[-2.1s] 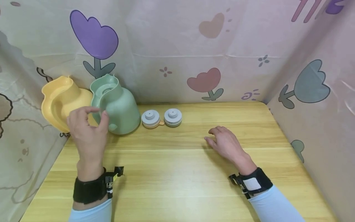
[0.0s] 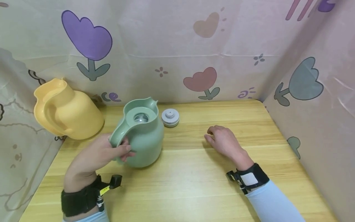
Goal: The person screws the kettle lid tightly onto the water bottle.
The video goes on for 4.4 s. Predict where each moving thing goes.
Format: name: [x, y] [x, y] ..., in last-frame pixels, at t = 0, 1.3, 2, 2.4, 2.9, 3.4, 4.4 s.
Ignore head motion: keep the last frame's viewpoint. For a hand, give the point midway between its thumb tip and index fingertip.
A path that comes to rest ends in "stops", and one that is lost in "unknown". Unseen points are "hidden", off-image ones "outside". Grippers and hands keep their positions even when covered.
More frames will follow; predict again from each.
green thermos jug: [142, 136] [163, 128] [179, 130] [179, 130] [180, 131] [180, 131] [183, 131]
green and white thermos lid: [170, 117] [186, 107] [212, 98] [203, 94] [188, 95] [182, 94] [181, 106]
left hand: [128, 151] [152, 147] [167, 146] [168, 146] [168, 146] [169, 147] [179, 146]
right hand: [209, 135] [187, 110] [219, 98] [209, 90] [191, 90] [182, 91] [180, 105]

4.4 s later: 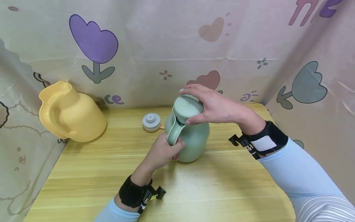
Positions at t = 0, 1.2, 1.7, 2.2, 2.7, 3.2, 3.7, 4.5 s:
right hand: [186, 108] [195, 105] [194, 102] [191, 104] [189, 106] stops

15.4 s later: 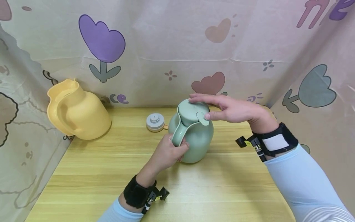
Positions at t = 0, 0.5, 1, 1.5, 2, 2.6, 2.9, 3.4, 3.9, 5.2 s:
green thermos jug: [192, 134] [192, 135] [192, 135] [191, 133] [190, 128] [193, 124] [197, 124] [226, 114] [258, 106] [267, 106]
green and white thermos lid: [193, 110] [192, 111] [192, 111] [192, 109] [191, 104] [196, 98] [201, 99] [235, 89] [275, 83] [288, 82]
left hand: [188, 149] [188, 149] [189, 149] [192, 148] [199, 141] [195, 155] [193, 166] [189, 171] [189, 171] [181, 168]
right hand: [200, 109] [201, 113] [196, 113] [195, 109] [203, 109] [206, 123] [217, 118] [252, 109] [287, 100] [306, 95]

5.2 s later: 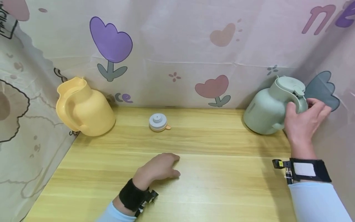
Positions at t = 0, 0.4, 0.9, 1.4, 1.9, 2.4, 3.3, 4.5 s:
yellow thermos jug: [87, 110] [87, 110] [87, 110] [87, 110] [88, 110] [103, 123] [168, 134] [190, 123]
left hand: [181, 167] [143, 142] [95, 128] [59, 113] [72, 110] [89, 127] [160, 141] [184, 128]
right hand: [309, 99] [271, 114] [231, 129] [222, 135] [220, 137] stops

